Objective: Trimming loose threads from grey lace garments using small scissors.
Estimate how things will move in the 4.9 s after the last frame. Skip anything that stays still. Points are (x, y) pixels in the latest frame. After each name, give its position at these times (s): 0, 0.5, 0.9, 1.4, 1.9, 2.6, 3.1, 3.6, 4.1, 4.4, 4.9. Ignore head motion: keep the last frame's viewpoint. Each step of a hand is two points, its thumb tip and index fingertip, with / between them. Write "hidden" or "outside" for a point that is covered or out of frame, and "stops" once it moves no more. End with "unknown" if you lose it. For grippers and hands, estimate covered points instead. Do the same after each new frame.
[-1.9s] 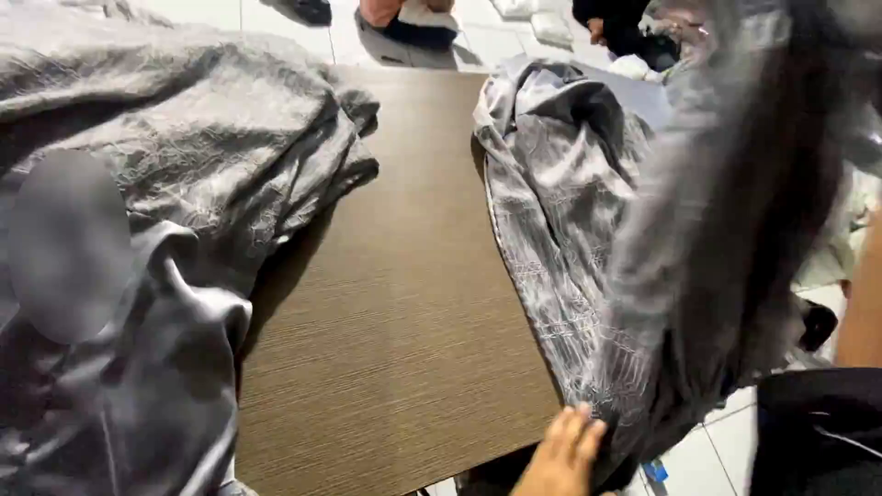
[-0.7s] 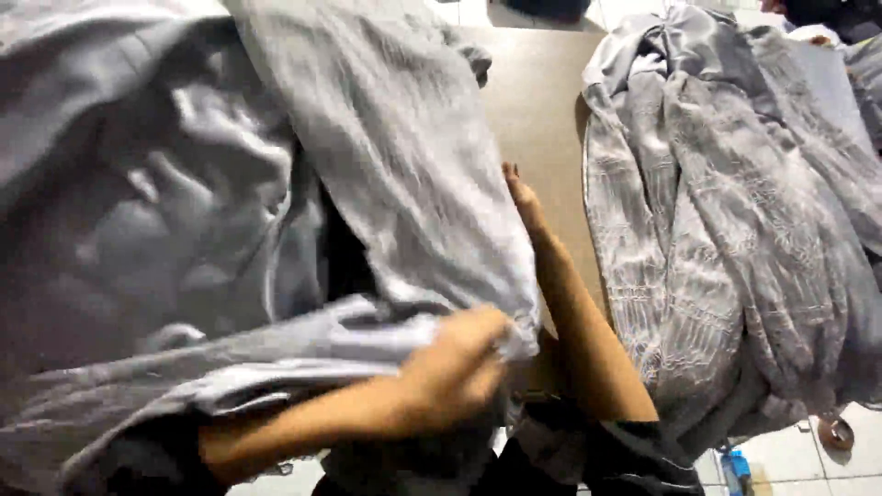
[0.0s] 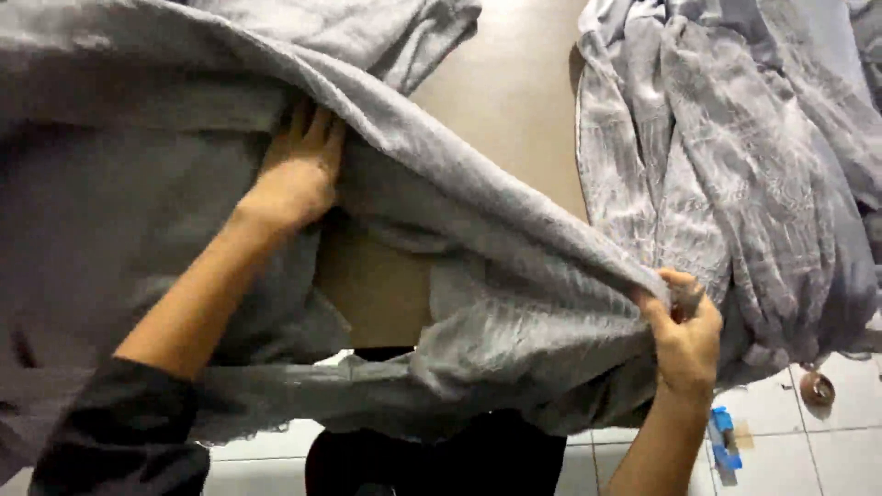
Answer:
grey satin and lace dress: (482, 248) (508, 198) (453, 192) (459, 168) (510, 128) (456, 192) (453, 217) (449, 224) (447, 224) stops
small thread scissors: hidden hidden hidden hidden hidden (526, 296) (509, 337) (504, 338) (503, 341) (499, 341) (478, 343)
left hand: (329, 185)/(345, 110) (408, 132)/(387, 44) (421, 326)/(403, 238) (353, 268)/(375, 256) (204, 192)/(212, 185) (395, 310)/(396, 286) (465, 332)/(463, 326) (474, 330)/(465, 330) (470, 334)/(463, 331) (465, 328)/(459, 331) (457, 330)/(460, 330)
right hand: (634, 294)/(655, 272) (710, 23)/outside (602, 89)/(595, 99) (581, 335)/(596, 313) (873, 225)/(878, 199) (512, 294)/(524, 283) (487, 329)/(496, 325) (487, 342)/(501, 337) (488, 343)/(499, 335) (488, 352)/(501, 332) (474, 357)/(488, 339)

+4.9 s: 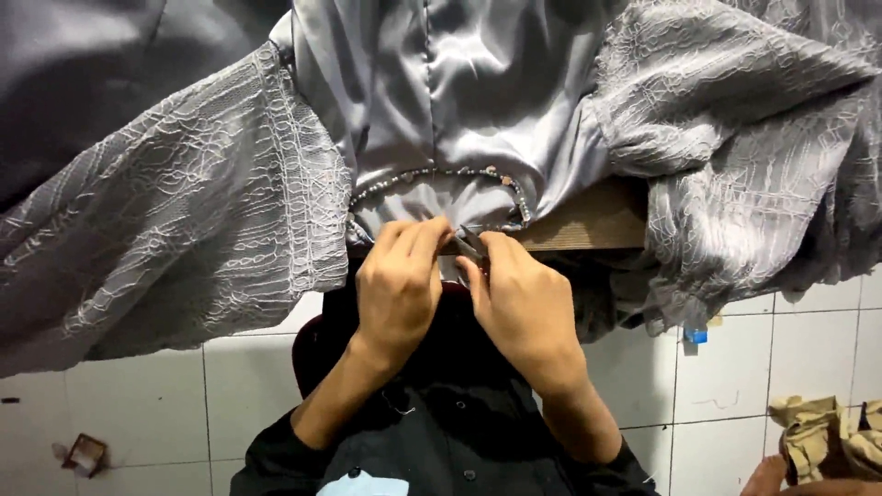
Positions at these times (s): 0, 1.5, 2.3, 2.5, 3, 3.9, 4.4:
grey satin and lace dress: (434, 69) (431, 75) (432, 99) (431, 97) (431, 83) (458, 74) (461, 77)
small thread scissors: (471, 245) (497, 228) (441, 247) (436, 245) (546, 230) (581, 242) (577, 242)
left hand: (444, 231)/(448, 231) (426, 237)/(424, 220) (421, 232)/(410, 236) (424, 236)/(413, 240) (444, 245)/(445, 238) (496, 230)/(514, 226) (514, 226)/(515, 228)
right hand: (465, 262)/(483, 241) (467, 234)/(502, 223) (437, 265)/(456, 250) (434, 258)/(452, 250) (513, 216)/(543, 208) (551, 231)/(546, 232) (548, 227)/(542, 227)

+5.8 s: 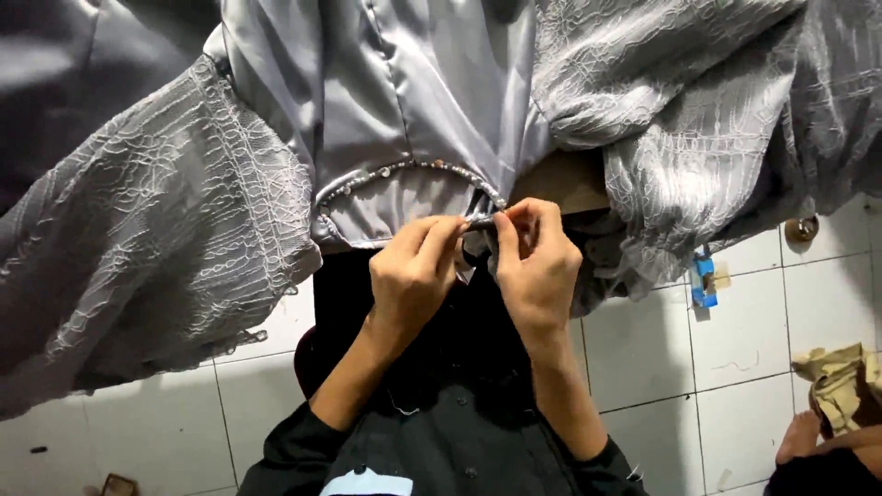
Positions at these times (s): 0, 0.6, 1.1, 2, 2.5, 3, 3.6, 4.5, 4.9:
grey satin and lace dress: (397, 69) (401, 69) (389, 62) (364, 25) (371, 28) (380, 45) (372, 52) (370, 20) (369, 31)
small thread scissors: (524, 237) (474, 246) (470, 237) (495, 205) (497, 201) (522, 201) (511, 215) (650, 183) (473, 219)
left hand: (460, 220)/(466, 219) (460, 222)/(459, 224) (460, 224)/(457, 225) (341, 209)/(333, 220) (321, 221)/(291, 196) (320, 233)/(301, 214) (285, 217)/(300, 199) (294, 229)/(303, 206) (281, 225)/(306, 208)
right hand: (502, 213)/(514, 215) (468, 259)/(486, 249) (465, 244)/(478, 238) (470, 193)/(500, 188) (481, 186)/(493, 193) (501, 181)/(516, 188) (492, 196)/(489, 203) (625, 159)/(663, 116) (434, 221)/(458, 199)

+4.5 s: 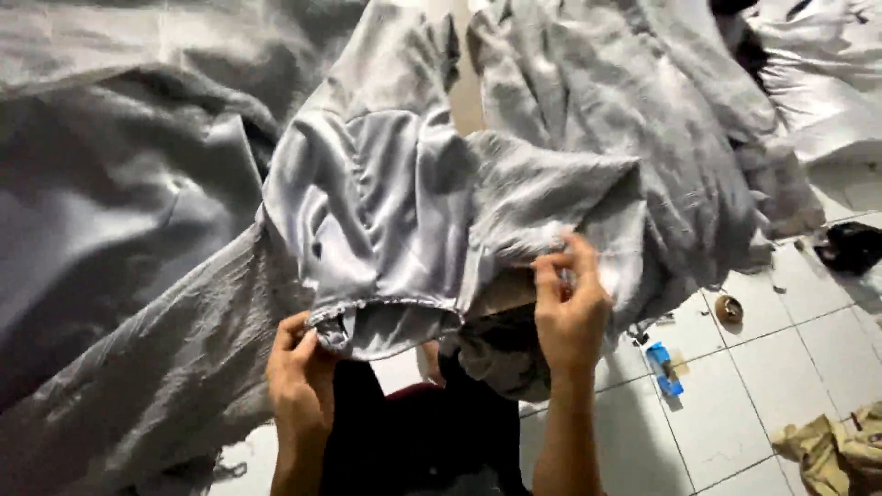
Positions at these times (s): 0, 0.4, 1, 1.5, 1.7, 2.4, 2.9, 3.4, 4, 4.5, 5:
grey satin and lace dress: (372, 193) (370, 198) (379, 194) (376, 189) (380, 186) (381, 188) (379, 181) (382, 182) (376, 186) (391, 194) (408, 202)
small thread scissors: (565, 276) (449, 316) (499, 283) (479, 264) (479, 264) (472, 265) (470, 266) (470, 266) (479, 269) (488, 272) (503, 270)
left hand: (311, 336)/(318, 318) (306, 332)/(322, 318) (335, 283)/(317, 283) (404, 273)/(410, 246) (406, 281)/(400, 236) (401, 262)/(399, 250) (399, 268)/(403, 251) (398, 268)/(404, 255) (414, 286)/(425, 265) (436, 281)/(436, 252) (442, 265)/(453, 278)
right hand: (545, 262)/(562, 234) (420, 321)/(437, 302) (480, 269)/(485, 280) (471, 260)/(480, 271) (471, 260)/(479, 266) (470, 256)/(471, 262) (466, 262)/(471, 263) (465, 260)/(470, 263) (433, 267)/(452, 228) (458, 272)/(443, 264) (480, 268)/(463, 264)

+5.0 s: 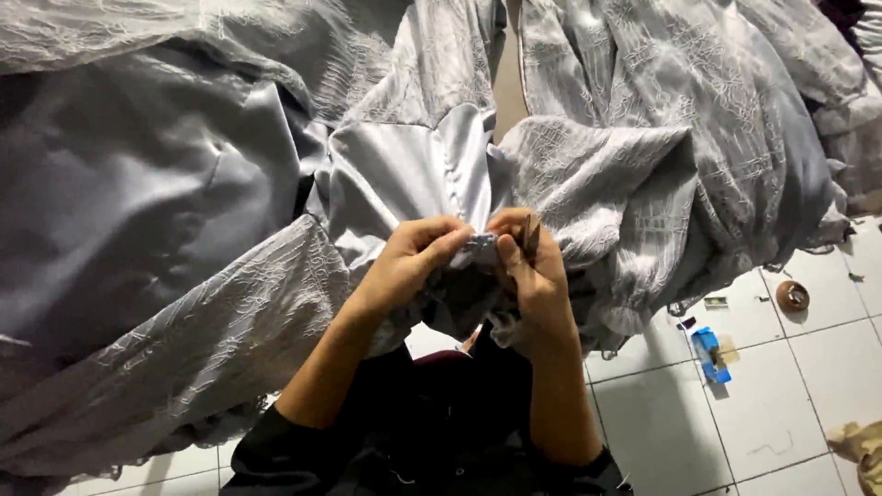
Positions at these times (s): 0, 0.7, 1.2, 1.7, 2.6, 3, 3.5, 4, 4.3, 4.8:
grey satin and lace dress: (434, 165) (445, 184) (446, 190) stops
small thread scissors: (529, 237) (519, 282) (508, 294) (506, 293) (511, 294) (507, 300) (508, 302) (511, 297) stops
left hand: (466, 230)/(477, 244) (476, 269)/(489, 271) (481, 282)/(493, 279) (479, 286)/(492, 283) (474, 287)/(489, 283) (477, 291)/(490, 290) (480, 298)/(492, 293) (466, 287)/(484, 292) (475, 293)/(488, 292) (478, 292)/(490, 291)
right hand: (505, 234)/(488, 230) (504, 289)/(522, 282) (495, 297)/(505, 294) (501, 296)/(505, 299) (510, 301)/(513, 300) (504, 307)/(511, 302) (506, 313)/(516, 302) (505, 307)/(511, 294) (501, 306)/(504, 296) (509, 302)/(505, 302)

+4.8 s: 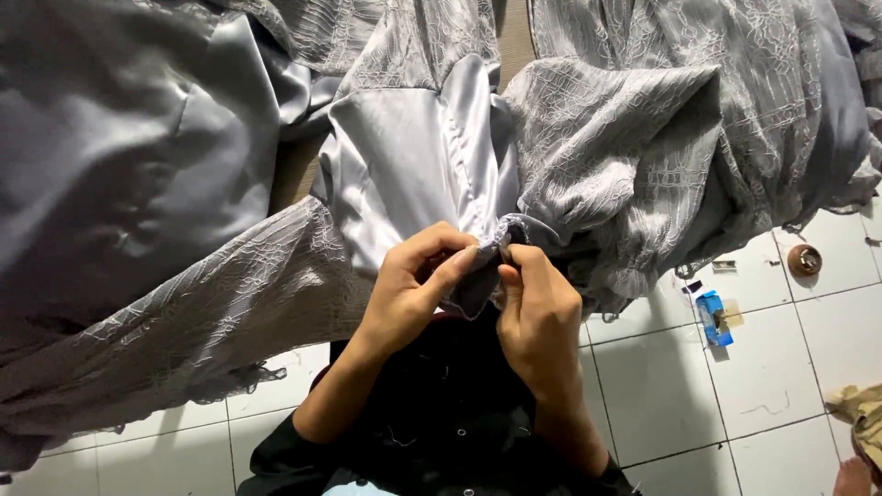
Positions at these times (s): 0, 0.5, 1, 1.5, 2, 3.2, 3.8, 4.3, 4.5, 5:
grey satin and lace dress: (444, 138) (442, 138) (436, 149) (431, 159) (427, 164) (432, 181) (482, 198) (440, 180) stops
small thread scissors: (506, 254) (507, 254) (533, 267) (541, 304) (530, 327) (655, 326) (620, 395) (649, 393) (635, 394) (631, 387)
left hand: (472, 252)/(486, 251) (469, 253)/(483, 252) (441, 267)/(449, 278) (387, 278)/(396, 283) (415, 301)/(397, 287) (569, 363)/(576, 335) (515, 291)/(515, 307) (490, 285)/(516, 290) (522, 326)/(520, 299) (491, 278)/(500, 278)
right hand: (506, 263)/(502, 263) (510, 261)/(501, 265) (512, 241)/(503, 240) (528, 270)/(532, 281) (519, 312)/(525, 321) (617, 323)/(622, 305) (610, 369)/(596, 370) (638, 360)/(608, 359) (626, 369)/(603, 379) (618, 360)/(595, 370)

